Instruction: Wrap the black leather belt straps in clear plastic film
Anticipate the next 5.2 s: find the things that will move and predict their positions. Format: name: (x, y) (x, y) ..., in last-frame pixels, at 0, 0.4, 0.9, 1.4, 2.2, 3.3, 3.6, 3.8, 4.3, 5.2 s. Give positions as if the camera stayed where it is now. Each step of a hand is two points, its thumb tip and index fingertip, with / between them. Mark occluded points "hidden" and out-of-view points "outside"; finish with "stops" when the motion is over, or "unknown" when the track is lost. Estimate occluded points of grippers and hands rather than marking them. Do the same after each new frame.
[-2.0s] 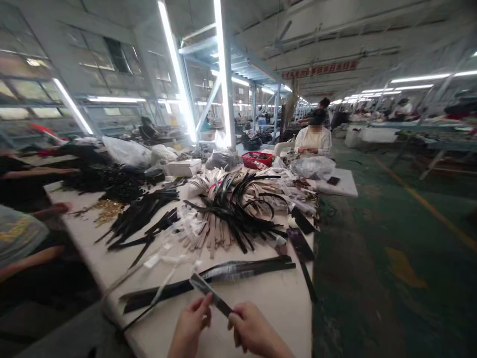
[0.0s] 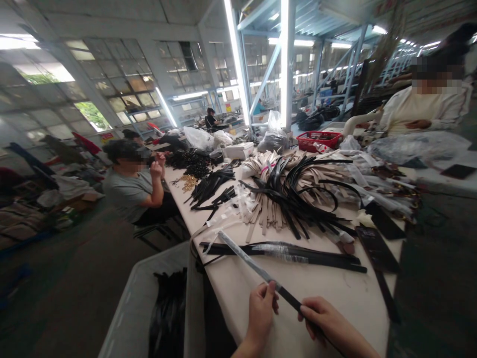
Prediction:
black leather strap: (289, 298) (285, 295) (277, 289) (279, 283) (268, 284) (278, 275) (266, 269) (256, 264) (272, 254) (272, 263)
clear plastic sleeve: (238, 252) (240, 259) (243, 270) (248, 259) (248, 276) (285, 275) (282, 271) (279, 266) (286, 262) (274, 263)
left hand: (278, 285)/(281, 303) (286, 293)/(290, 314) (294, 298)/(299, 320) (296, 305)/(290, 291) (301, 304)/(300, 293) (214, 268)/(213, 267) (199, 269)/(200, 269) (189, 262)/(188, 261) (235, 252)/(236, 240) (241, 257)/(247, 246)
right hand: (296, 304)/(296, 318) (296, 301)/(298, 318) (303, 309)/(306, 322) (306, 302)/(310, 312) (309, 304)/(316, 315) (232, 280)/(229, 271) (222, 268)/(222, 269) (261, 263)/(261, 267) (328, 296)/(331, 295) (329, 269)/(315, 248)

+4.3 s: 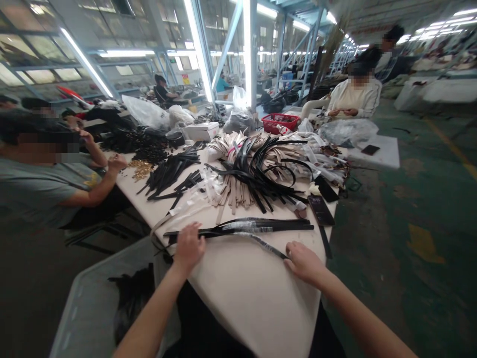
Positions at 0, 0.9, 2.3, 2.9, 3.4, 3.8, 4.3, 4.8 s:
clear plastic sleeve: (253, 237) (242, 240) hidden hidden hidden hidden hidden hidden
bundle of sleeved black straps: (242, 226) (240, 228) (130, 286) hidden hidden hidden hidden hidden
black leather strap: hidden hidden hidden hidden (253, 171) (249, 222) (285, 246) (285, 246)
clear plastic sleeve: hidden hidden hidden (186, 213) (200, 213) (217, 235) (225, 251) (238, 261)
left hand: (203, 238)/(203, 226) (210, 242)/(216, 230) unknown
right hand: (287, 256)/(289, 255) (287, 235)/(277, 220) (147, 262)/(151, 258) (249, 176)/(251, 177) (248, 166)/(248, 165) (249, 214)/(248, 214) (237, 256)/(236, 259) (245, 259)/(241, 263)

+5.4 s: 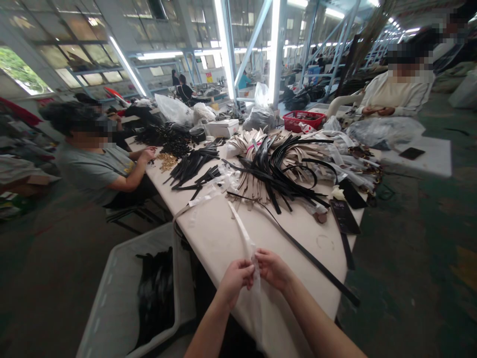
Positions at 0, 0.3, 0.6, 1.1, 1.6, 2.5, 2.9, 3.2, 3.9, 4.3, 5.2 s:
clear plastic sleeve: (254, 259) (255, 264) (252, 264) (255, 260) (252, 248) (240, 232) (237, 224) (238, 223) (241, 227) (246, 228) (238, 225)
left hand: (257, 267)/(254, 271) (256, 273)/(254, 274) (253, 276)/(249, 278) (252, 261)/(255, 264) (256, 245)/(253, 242) (206, 192)/(206, 194) (200, 192)/(199, 193) (204, 192)/(198, 186) (249, 230)/(241, 216) (255, 233)/(246, 220) (267, 247)/(266, 251)
right hand: (256, 257)/(255, 258) (254, 262)/(250, 255) (252, 260)/(249, 258) (253, 259)/(254, 259) (257, 261)/(256, 263) (275, 270)/(274, 273) (275, 258)/(275, 261) (275, 255)/(275, 259) (276, 261)/(276, 265) (276, 257)/(276, 261) (267, 248)/(267, 255)

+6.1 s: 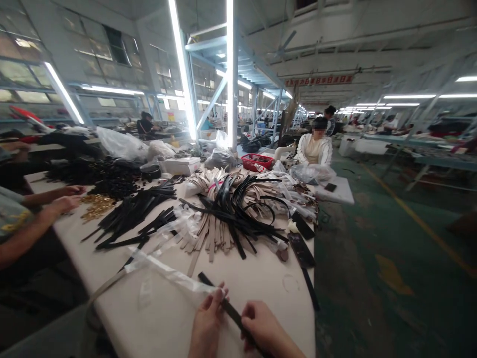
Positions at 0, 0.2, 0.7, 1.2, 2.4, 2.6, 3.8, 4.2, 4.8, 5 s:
black leather strap: (244, 326) (246, 343) (273, 356) (267, 355) (270, 357) (268, 350) (257, 326) (251, 326) (241, 324) (236, 315)
clear plastic sleeve: (177, 275) (185, 270) (186, 280) (190, 275) (194, 274) (196, 275) (204, 294) (193, 311) (207, 310) (206, 306)
left hand: (221, 293)/(220, 291) (234, 292)/(233, 294) (227, 289)/(229, 290) (232, 289)/(234, 291) (239, 296)/(241, 302) (237, 305)/(241, 311) (249, 318)/(252, 347) (246, 321)/(253, 353) (251, 343)/(252, 319) (251, 330)/(254, 320)
right hand: (248, 322)/(243, 319) (248, 338)/(243, 330) (256, 320)/(255, 326) (251, 318)/(248, 330) (247, 317)/(245, 331) (248, 321)/(248, 335) (264, 335)/(266, 349) (263, 329)/(268, 344) (279, 342)/(283, 351) (276, 334)/(279, 344)

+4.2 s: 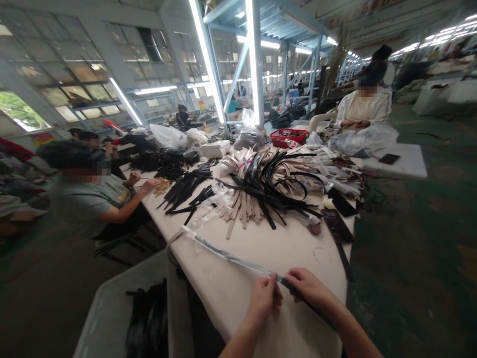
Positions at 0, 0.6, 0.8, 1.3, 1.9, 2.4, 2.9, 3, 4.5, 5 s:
black leather strap: (279, 279) (272, 276) (268, 269) (255, 271) (256, 269) (255, 263) (215, 266) (224, 263) (127, 318) hidden
clear plastic sleeve: (230, 258) (240, 259) (240, 256) (237, 265) (249, 269) (256, 264) (258, 261) (272, 263) (111, 341) hidden
left hand: (272, 271)/(279, 294) (276, 286)/(277, 271) (278, 279)/(280, 273) (283, 282)/(285, 273) (256, 283)/(260, 262) (187, 265)/(187, 261) (149, 273)/(147, 271) (156, 264)/(154, 264) (106, 356)/(113, 354) (169, 264)/(171, 258)
right hand: (287, 280)/(292, 291) (302, 292)/(306, 299) (300, 286)/(302, 293) (298, 285)/(303, 293) (303, 278)/(307, 284) (210, 273)/(208, 260) (229, 263)/(231, 263) (256, 263)/(257, 262) (199, 284)/(198, 280) (248, 231)/(250, 227)

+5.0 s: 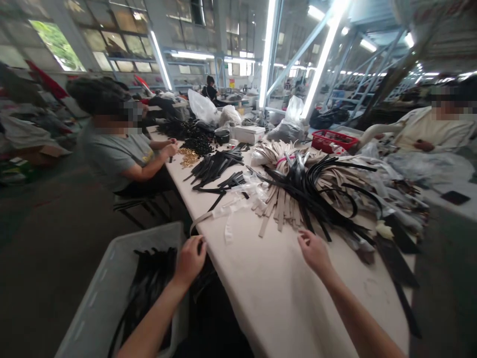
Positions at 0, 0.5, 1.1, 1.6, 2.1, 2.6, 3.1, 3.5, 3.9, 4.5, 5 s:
black leather strap: hidden (313, 195) (299, 238) (303, 241) (303, 241) (303, 241) (303, 241) (303, 241) (304, 245) (318, 263) (302, 258)
clear plastic sleeve: hidden (247, 196) (277, 239) (314, 284) (305, 277) (300, 254) (294, 250) (306, 306) (306, 299) (299, 282) (310, 284)
left hand: (204, 247)/(205, 240) (248, 202)/(248, 201) (272, 245)/(269, 236) (299, 300)/(303, 300) (254, 272)/(262, 263) (249, 220)/(243, 223) (259, 222)/(256, 217) (308, 290)/(304, 295) (310, 294)/(306, 292) (299, 272)/(298, 275) (311, 274)/(309, 275)
right hand: (300, 237)/(298, 232) (321, 194)/(321, 197) (320, 286)/(315, 286) (312, 287)/(305, 288) (349, 286)/(344, 281) (370, 287)/(358, 285) (344, 294)/(332, 291) (318, 302)/(309, 306) (325, 298)/(323, 297) (374, 349)/(347, 329) (329, 307)/(325, 326)

